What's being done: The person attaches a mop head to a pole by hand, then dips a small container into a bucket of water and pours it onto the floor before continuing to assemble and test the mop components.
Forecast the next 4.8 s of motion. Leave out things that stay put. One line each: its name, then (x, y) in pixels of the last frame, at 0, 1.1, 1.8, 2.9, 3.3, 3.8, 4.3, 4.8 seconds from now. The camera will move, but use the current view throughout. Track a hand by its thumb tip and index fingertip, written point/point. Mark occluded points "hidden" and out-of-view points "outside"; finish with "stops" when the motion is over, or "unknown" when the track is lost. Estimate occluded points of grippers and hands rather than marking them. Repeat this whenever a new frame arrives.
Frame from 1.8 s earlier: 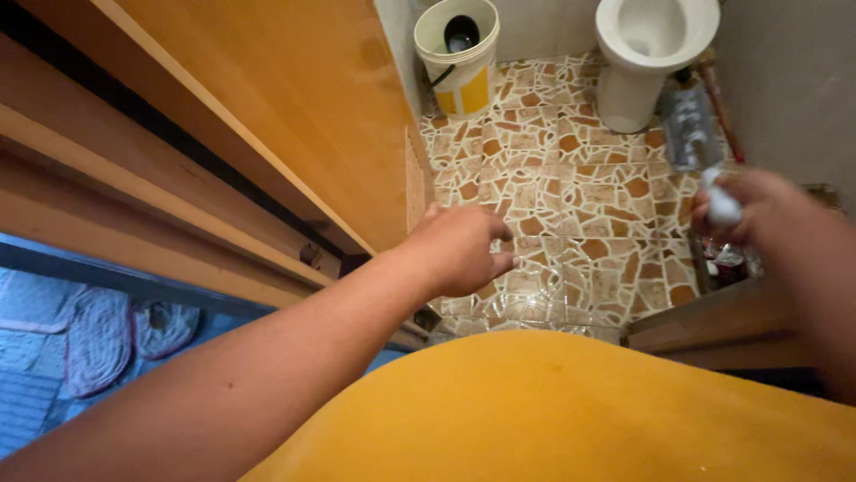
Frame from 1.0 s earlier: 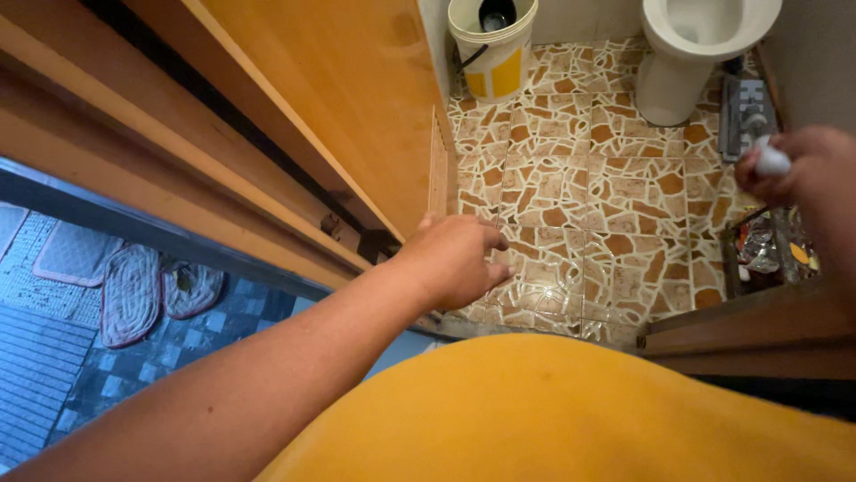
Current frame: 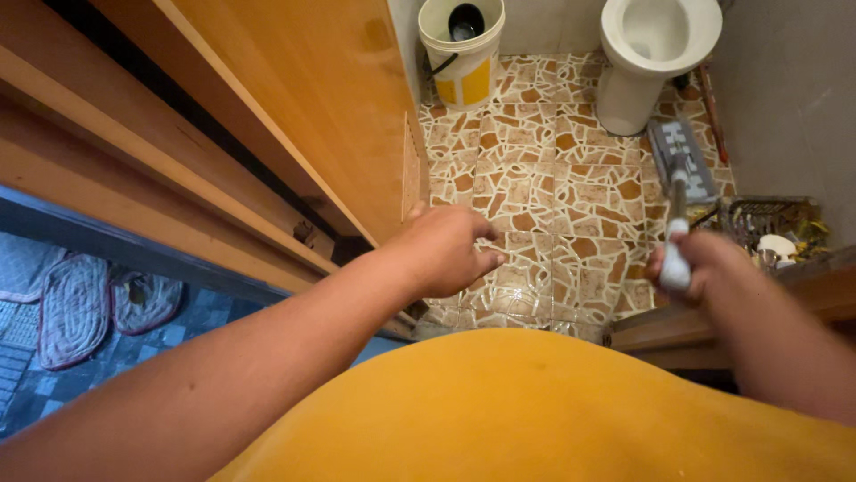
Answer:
flat mop with metal pole and pale blue grip: (678, 198) (561, 210) (538, 104) (577, 127) (589, 245) (500, 275) (454, 160) (478, 141)
left hand: (498, 262)/(493, 242) (534, 257)/(527, 235) (463, 220)/(453, 203) (475, 251)/(463, 234) (488, 312)/(481, 282) (449, 352)/(446, 323) (432, 256)/(423, 240) (451, 196)/(442, 188)
right hand: (696, 188)/(689, 193) (580, 253)/(570, 270) (536, 129)/(538, 131) (597, 133)/(590, 144) (620, 295)/(615, 320) (529, 351)/(543, 368) (483, 187)/(485, 190) (522, 163)/(524, 172)

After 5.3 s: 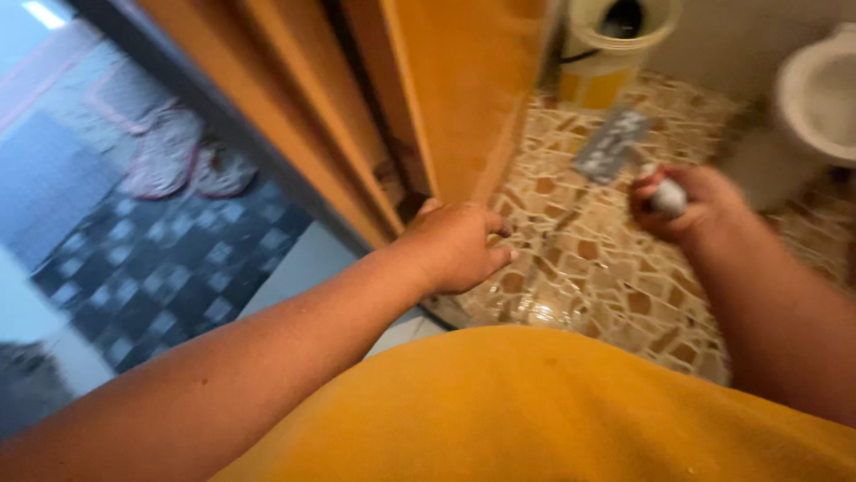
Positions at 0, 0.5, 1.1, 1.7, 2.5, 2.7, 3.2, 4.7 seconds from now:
flat mop with metal pole and pale blue grip: (635, 166) (676, 93) (649, 242) (428, 458) (370, 360) (388, 359) (473, 432) (560, 371)
left hand: (513, 256)/(505, 237) (451, 279)/(448, 259) (451, 358)/(458, 328) (370, 468)/(387, 428) (282, 451)/(276, 416) (275, 439)/(281, 415) (364, 480)/(351, 435) (470, 460)/(484, 420)
right hand: (663, 170)/(660, 175) (702, 108)/(689, 130) (660, 276)/(661, 280) outside (356, 356)/(355, 350) (385, 368)/(389, 312) (429, 405)/(464, 370) (494, 382)/(538, 334)

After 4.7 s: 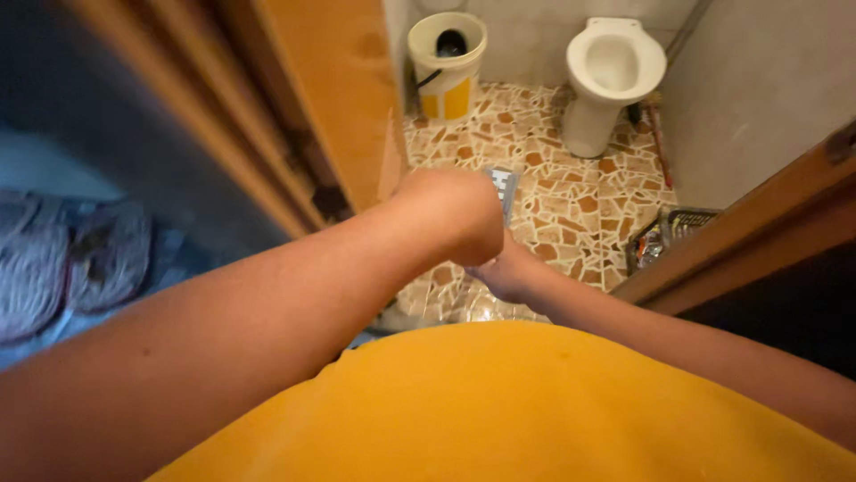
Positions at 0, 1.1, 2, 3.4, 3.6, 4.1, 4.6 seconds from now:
flat mop with metal pole and pale blue grip: (498, 201) (600, 93) (598, 23) (562, 56) (555, 41) (566, 37) (582, 44)
left hand: (465, 245)/(463, 231) (575, 113)/(565, 118) (565, 43)/(557, 48) (548, 99)/(548, 97) (544, 73)/(546, 69) (560, 75)/(556, 73) (561, 84)/(559, 83)
right hand: (462, 262)/(477, 216) (652, 168)/(648, 175) (643, 144)/(633, 160) stops

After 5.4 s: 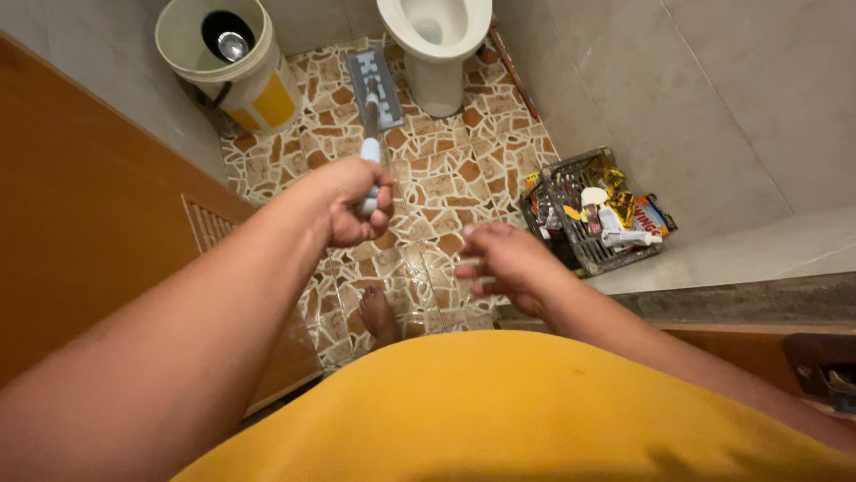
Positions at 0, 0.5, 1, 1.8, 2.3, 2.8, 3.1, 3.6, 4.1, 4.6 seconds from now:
flat mop with metal pole and pale blue grip: (372, 120) (380, 113) (379, 98) (331, 297) (388, 259) (478, 161) (483, 161) (481, 178) (397, 279) (325, 223)
left hand: (391, 181)/(383, 184) (380, 169)/(375, 171) (386, 143)/(378, 145) (298, 395)/(270, 417) (322, 359)/(316, 369) (467, 229)/(457, 234) (466, 228)/(457, 232) (467, 247)/(460, 255) (358, 383)/(354, 393) (349, 265)/(356, 272)
right hand: (470, 231)/(466, 238) (480, 213)/(475, 218) (474, 224)/(468, 233) (356, 294)/(362, 307) (372, 265)/(359, 285) (461, 190)/(448, 192) (469, 183)/(462, 192) (463, 201)/(452, 211) (373, 281)/(364, 301) (353, 252)/(347, 267)

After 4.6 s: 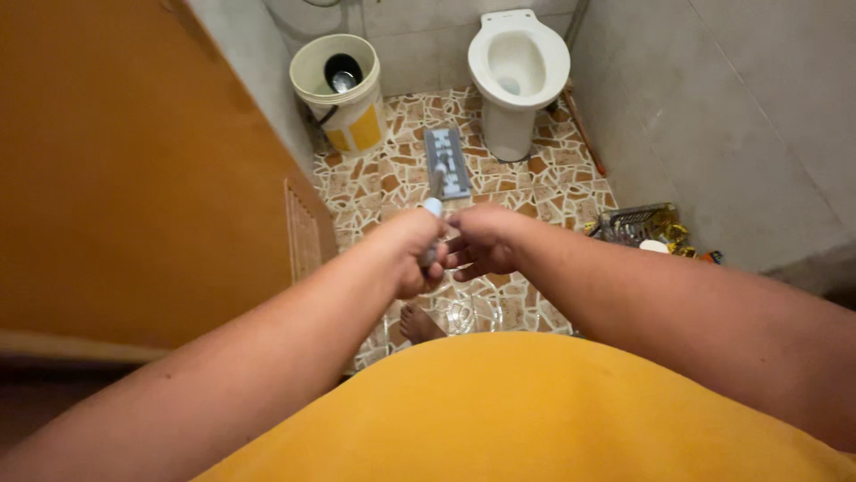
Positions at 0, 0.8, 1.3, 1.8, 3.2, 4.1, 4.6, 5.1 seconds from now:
flat mop with metal pole and pale blue grip: (437, 187) (361, 69) (381, 39) (383, 26) (404, 38) (356, 14) outside outside
left hand: (448, 225)/(452, 231) (372, 96)/(381, 100) (378, 62)/(382, 69) (383, 67)/(383, 69) (384, 57)/(385, 65) (336, 11)/(322, 21) outside outside
right hand: (444, 222)/(435, 235) (376, 117)/(365, 89) (381, 94)/(365, 68) (385, 79)/(372, 63) (391, 94)/(378, 68) (343, 46)/(334, 22) outside outside

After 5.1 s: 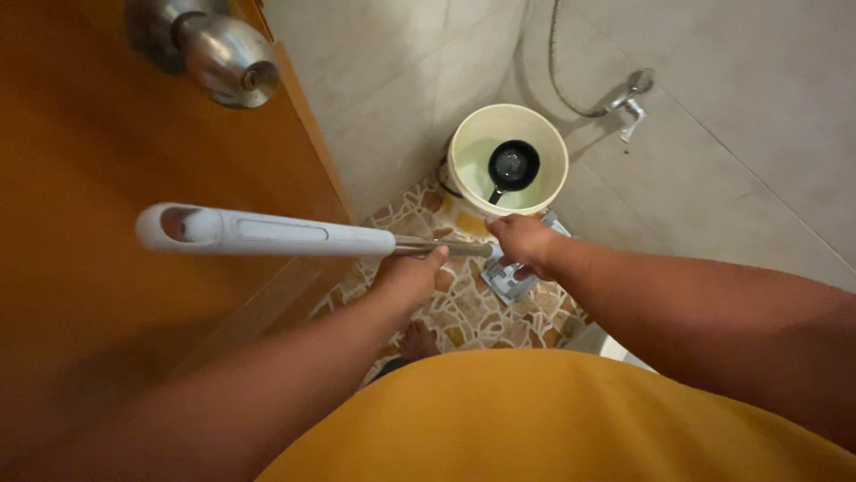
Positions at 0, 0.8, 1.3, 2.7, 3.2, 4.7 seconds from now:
flat mop with metal pole and pale blue grip: (417, 246) (398, 223) (390, 198) (336, 240) (370, 275) (290, 352)
black plastic water dipper: (514, 166) (514, 166) (514, 166) (512, 208) (563, 293) (519, 395)
left hand: (445, 250)/(438, 255) (456, 212)/(449, 209) (431, 189)/(426, 187) (383, 225)/(381, 233) (399, 259)/(400, 280) (327, 379)/(331, 375)
right hand: (487, 222)/(489, 229) (498, 160)/(502, 175) (493, 170)/(492, 163) (526, 228)/(532, 233) (572, 327)/(576, 333) outside

